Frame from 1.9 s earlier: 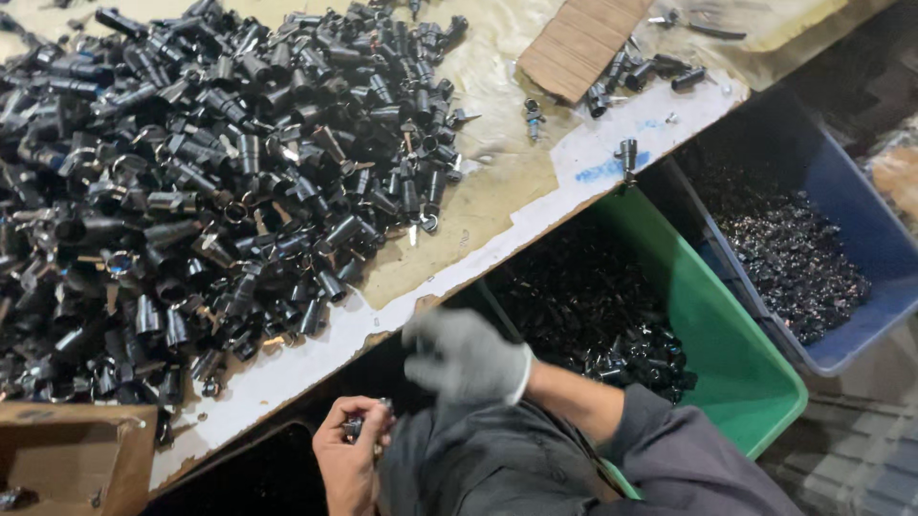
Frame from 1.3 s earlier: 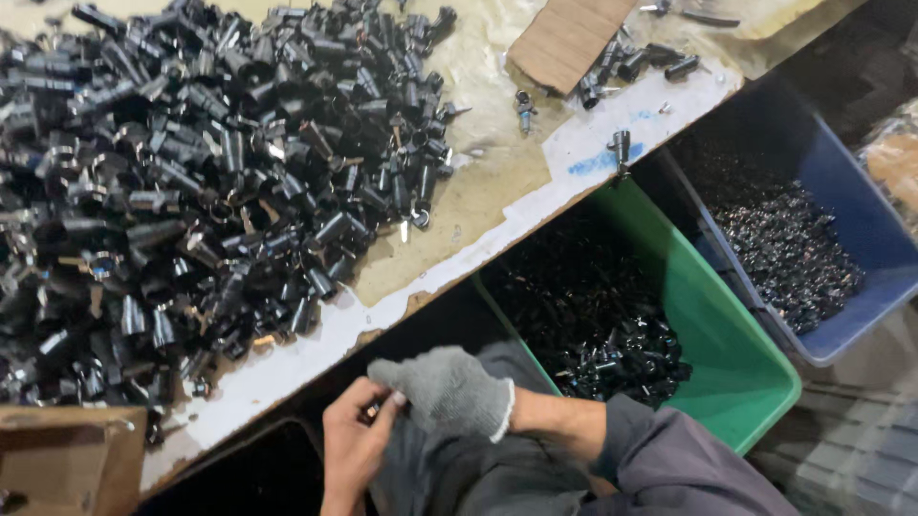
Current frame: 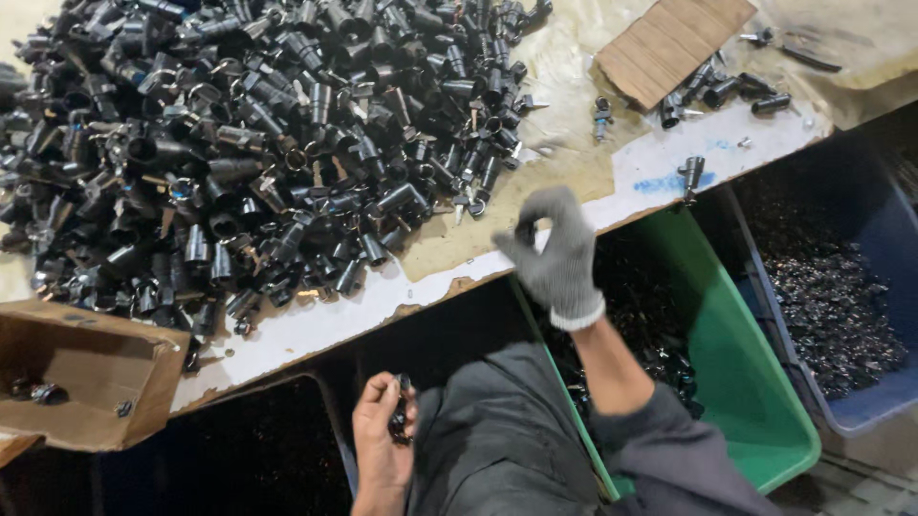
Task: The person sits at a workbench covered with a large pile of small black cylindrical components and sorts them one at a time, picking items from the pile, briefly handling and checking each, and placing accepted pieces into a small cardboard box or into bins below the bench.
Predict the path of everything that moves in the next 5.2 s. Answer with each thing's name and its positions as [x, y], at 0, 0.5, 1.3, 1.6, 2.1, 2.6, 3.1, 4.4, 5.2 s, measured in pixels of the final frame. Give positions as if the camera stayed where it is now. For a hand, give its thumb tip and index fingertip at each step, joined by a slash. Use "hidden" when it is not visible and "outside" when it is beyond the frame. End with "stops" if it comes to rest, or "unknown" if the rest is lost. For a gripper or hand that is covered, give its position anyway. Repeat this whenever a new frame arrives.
first handful of small black switch inserts: [399, 411] [412, 385] [340, 400] [395, 395] [420, 389] [415, 404] [434, 401] [378, 372] [418, 373]
black lock barrel with keys: [526, 231] [502, 294] [467, 385] [458, 374] [456, 380] hidden hidden hidden hidden
black lock barrel with keys: [488, 175] [488, 175] [488, 175] [488, 175] [488, 175] [488, 175] [499, 164] [467, 340] hidden
left hand: [392, 381]/[397, 380] [442, 372]/[442, 360] [310, 361]/[329, 348] [393, 370]/[397, 359] [447, 379]/[447, 368] [391, 369]/[411, 367] [436, 361]/[445, 353] [401, 349]/[401, 339] [408, 372]/[410, 362]
right hand: [500, 233]/[524, 214] [447, 382]/[434, 339] [440, 387]/[449, 384] [439, 381]/[445, 358] [455, 386]/[438, 340] [546, 328]/[540, 328] [486, 171]/[507, 153] [460, 358]/[450, 333] [382, 201]/[366, 187]

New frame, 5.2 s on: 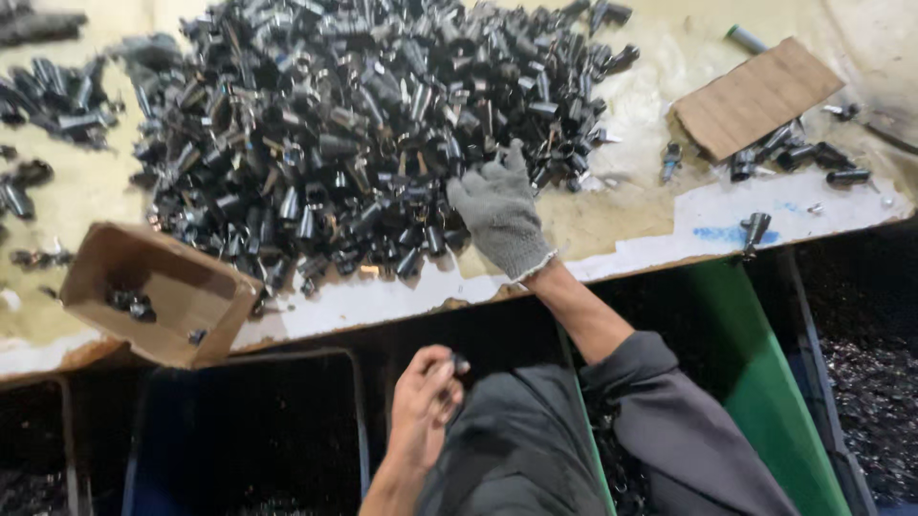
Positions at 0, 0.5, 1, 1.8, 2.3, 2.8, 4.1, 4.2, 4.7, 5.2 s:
first handful of small black switch inserts: [455, 368] [421, 357] [434, 365] [440, 369] [467, 395] [432, 377] [462, 366] [454, 367] [458, 392] [451, 373]
black lock barrel with keys: [480, 161] [506, 319] [465, 361] [473, 368] [482, 389] hidden hidden hidden hidden hidden
left hand: [446, 365]/[449, 357] [433, 354]/[433, 350] [457, 359]/[456, 347] [468, 366]/[467, 357] [485, 390]/[478, 377] [425, 350]/[433, 346] [484, 363]/[482, 353] [480, 364]/[479, 354] [443, 368]/[460, 368] [455, 356]/[446, 358]
right hand: [460, 198]/[450, 183] [483, 313]/[495, 301] [467, 375]/[460, 329] [473, 375]/[462, 323] [481, 393]/[467, 341] [569, 358]/[570, 341] [481, 371]/[474, 328] [478, 372]/[466, 323] [583, 351]/[580, 344] [507, 194]/[509, 171]

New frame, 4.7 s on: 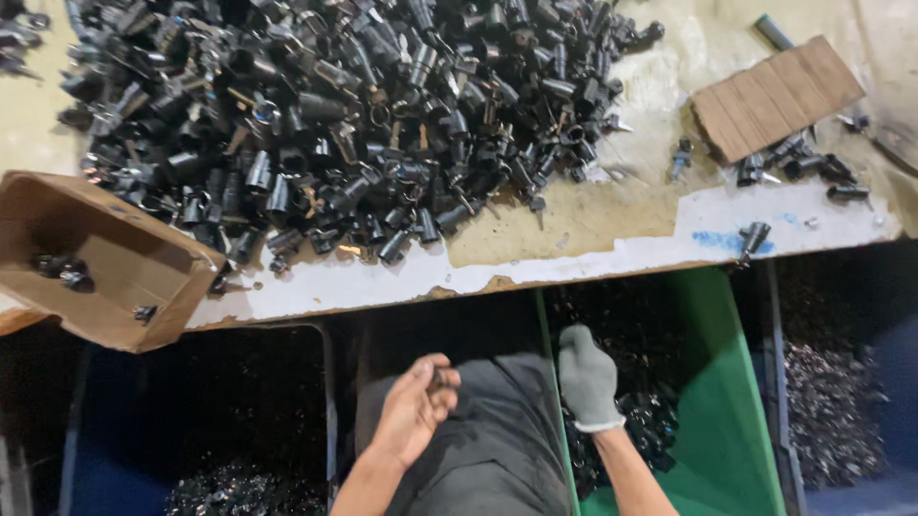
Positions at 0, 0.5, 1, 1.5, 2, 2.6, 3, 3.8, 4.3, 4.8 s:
first handful of small black switch inserts: [435, 381] [430, 364] [424, 344] [416, 329] [403, 345] [410, 347] [434, 373] hidden hidden hidden
black lock barrel with keys: hidden [510, 167] [506, 229] hidden hidden [502, 362] [450, 374] hidden hidden hidden
left hand: [421, 356]/[439, 357] [436, 350]/[427, 350] [415, 339]/[413, 337] [414, 333]/[409, 325] [403, 347]/[400, 344] [409, 346]/[406, 341] [430, 379]/[427, 369] [419, 312]/[416, 311] [451, 251]/[437, 222] [450, 259]/[433, 239]
right hand: [566, 347]/[562, 339] [507, 180]/[512, 154] [486, 243]/[504, 205] [458, 356]/[467, 327] [434, 396]/[443, 381] [493, 378]/[498, 354] [438, 389]/[443, 360] [558, 354]/[545, 350] [641, 134]/[663, 103] outside

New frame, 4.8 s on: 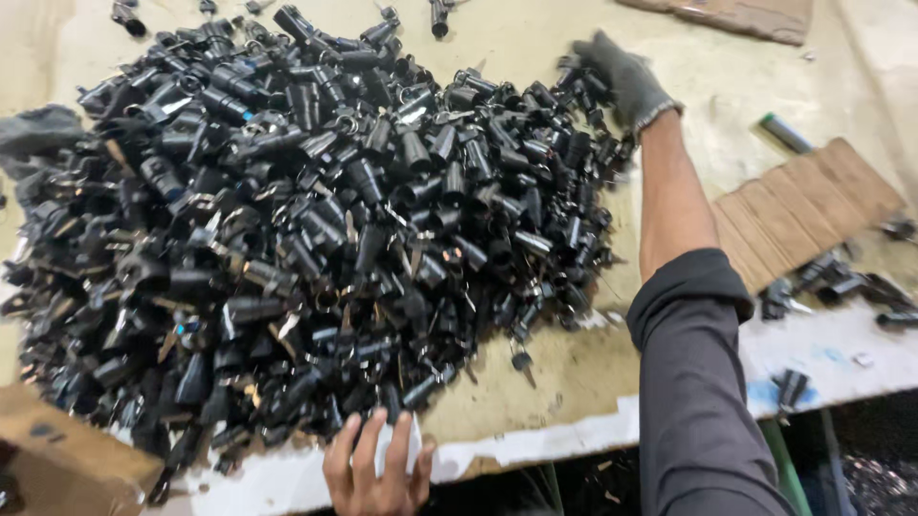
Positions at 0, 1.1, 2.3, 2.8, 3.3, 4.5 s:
black lock barrel with keys: hidden hidden hidden hidden [539, 256] outside
left hand: [425, 438]/[404, 416] [419, 441]/[395, 417] outside/[299, 515] outside outside outside
right hand: [587, 18]/[557, 38] [466, 126]/[479, 131] [575, 387]/[600, 359] [593, 388]/[603, 371] [507, 254]/[537, 224] outside

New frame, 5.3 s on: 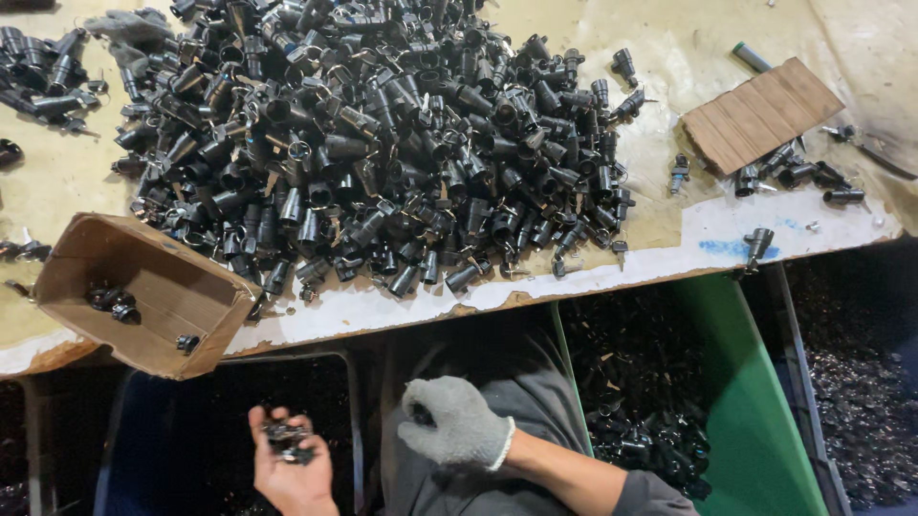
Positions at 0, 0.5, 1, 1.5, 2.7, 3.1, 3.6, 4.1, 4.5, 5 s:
second handful of small black switch inserts: [287, 440] [422, 367] [423, 395] [430, 394] [447, 365] [455, 404] [452, 405] [438, 381] [445, 370] [426, 373]
black lock barrel with keys: [420, 414] [446, 416] [501, 391] [498, 389] [513, 371] hidden hidden hidden hidden hidden
black lock barrel with keys: hidden hidden hidden hidden hidden hidden [630, 204] [635, 216] [534, 359] [505, 369]
left hand: [249, 424]/[248, 400] [400, 347]/[414, 330] [407, 364]/[424, 353] [421, 372]/[427, 359] [475, 358]/[475, 349] [450, 370]/[465, 367] [444, 381]/[459, 366] [427, 353]/[440, 354] [455, 355]/[456, 352] [439, 365]/[440, 361]
right hand: [403, 431]/[415, 416] [428, 426]/[429, 399] [480, 395]/[491, 379] [480, 399]/[491, 379] [510, 393]/[512, 353] [609, 333]/[612, 320] [617, 207]/[640, 192] [614, 214]/[634, 205] [515, 374]/[533, 333] [483, 414]/[485, 366]

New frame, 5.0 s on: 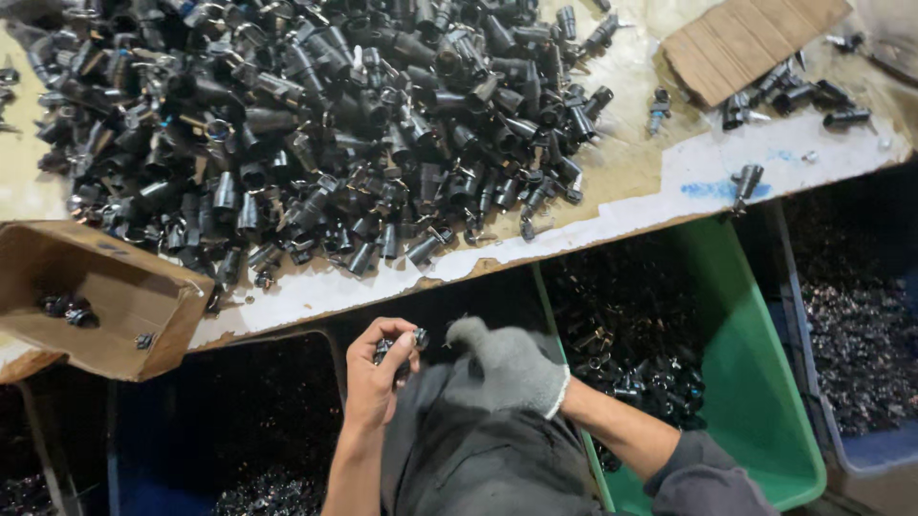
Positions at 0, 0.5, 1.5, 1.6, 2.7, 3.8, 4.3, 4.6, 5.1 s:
second handful of small black switch inserts: [397, 347] [405, 364] [426, 368] [427, 366] [434, 395] [445, 362] [412, 358] [430, 395] [416, 379]
black lock barrel with keys: [478, 336] [451, 348] [461, 360] [461, 360] hidden hidden hidden hidden hidden
black lock barrel with keys: hidden hidden hidden hidden [578, 117] [481, 354] [517, 341] hidden hidden
black lock barrel with keys: hidden hidden hidden hidden hidden [567, 170] [567, 170] [567, 170] [550, 184]
left hand: [410, 337]/[412, 333] [434, 356]/[432, 350] [455, 363]/[456, 351] [455, 360]/[456, 349] [423, 363]/[444, 359] [473, 360]/[476, 348] [404, 326]/[409, 310] [419, 360]/[438, 356] [409, 347]/[414, 352]
right hand: [456, 383]/[454, 335] [470, 378]/[461, 338] [461, 373]/[443, 320] [463, 371]/[444, 320] [565, 124]/[594, 107] [475, 366]/[468, 322] [531, 336]/[521, 319] [573, 306]/[577, 291] [536, 195]/[558, 178]

